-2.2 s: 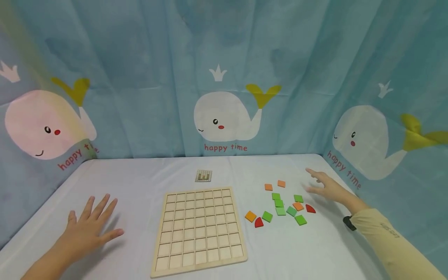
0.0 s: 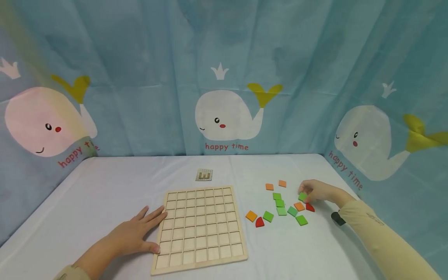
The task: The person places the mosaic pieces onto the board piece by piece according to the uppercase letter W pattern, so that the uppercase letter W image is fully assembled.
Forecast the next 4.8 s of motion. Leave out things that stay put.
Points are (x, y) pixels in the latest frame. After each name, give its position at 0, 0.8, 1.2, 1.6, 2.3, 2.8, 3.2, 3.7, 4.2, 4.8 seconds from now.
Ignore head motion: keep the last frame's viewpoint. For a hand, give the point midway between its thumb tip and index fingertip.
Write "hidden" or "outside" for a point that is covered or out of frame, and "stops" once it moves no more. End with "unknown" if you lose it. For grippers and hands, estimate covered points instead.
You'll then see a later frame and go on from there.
green square tile: (302, 196) (291, 187) (289, 178) (280, 179) (266, 181) (257, 186) (248, 189) (238, 198) (228, 204) (221, 205)
right hand: (300, 200) (288, 188) (286, 179) (278, 179) (263, 183) (253, 188) (245, 192) (234, 200) (224, 205) (217, 206)

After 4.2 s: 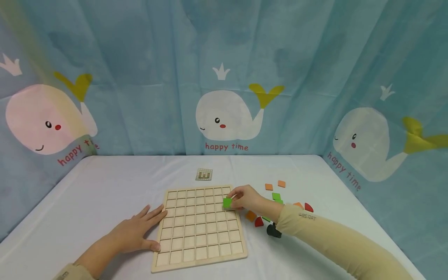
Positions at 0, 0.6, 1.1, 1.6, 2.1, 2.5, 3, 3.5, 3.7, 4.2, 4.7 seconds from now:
orange square tile: (251, 216) (251, 216) (251, 216) (251, 216) (251, 216) (251, 216) (251, 216) (250, 216) (249, 215) (250, 212) (244, 204)
right hand: (224, 204) (217, 205) (216, 207) (220, 202) (236, 199) (245, 207) (247, 216) (247, 218) (248, 217) (248, 213) (241, 205)

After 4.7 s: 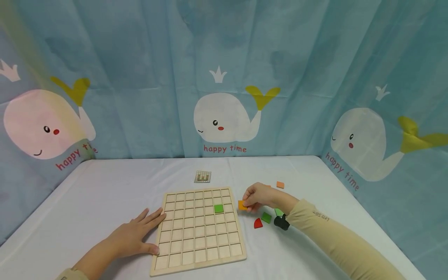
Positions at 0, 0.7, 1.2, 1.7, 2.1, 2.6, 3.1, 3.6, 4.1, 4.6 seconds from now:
orange square tile: (243, 205) (227, 210) (222, 214) (220, 218) stops
right hand: (239, 206) (224, 210) (218, 214) (217, 218) (217, 217) (227, 206) (246, 202) (260, 210) (263, 220) (263, 219)

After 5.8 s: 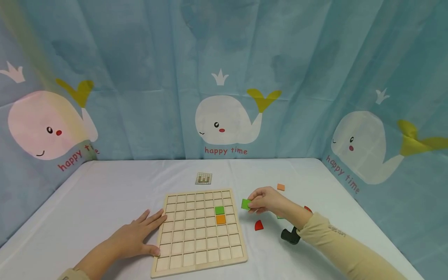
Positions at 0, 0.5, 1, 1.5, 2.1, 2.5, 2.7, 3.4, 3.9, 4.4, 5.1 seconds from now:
green square tile: (246, 204) (237, 213) (227, 224) (223, 228) stops
right hand: (243, 206) (234, 215) (223, 224) (219, 228) (219, 230) (224, 224) (231, 219) (246, 216) (256, 224) (256, 229) (256, 230)

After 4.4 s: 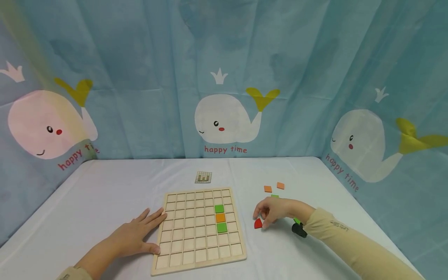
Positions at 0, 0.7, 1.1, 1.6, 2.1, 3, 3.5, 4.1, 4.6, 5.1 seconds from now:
red quarter-circle tile: (258, 224) (258, 224) (259, 216) (255, 210) (253, 212) (247, 215) (242, 223) (238, 227) (229, 234) (225, 237)
right hand: (255, 227) (255, 228) (256, 221) (251, 212) (247, 212) (242, 215) (237, 222) (234, 227) (226, 234) (221, 238)

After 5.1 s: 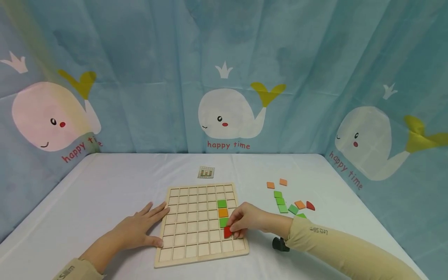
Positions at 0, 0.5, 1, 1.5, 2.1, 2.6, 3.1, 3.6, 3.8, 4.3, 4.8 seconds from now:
right hand: (224, 233) (222, 234) (221, 233) (231, 220) (253, 199) (265, 190) (272, 187) (276, 188) (275, 191) (275, 197) (276, 197)

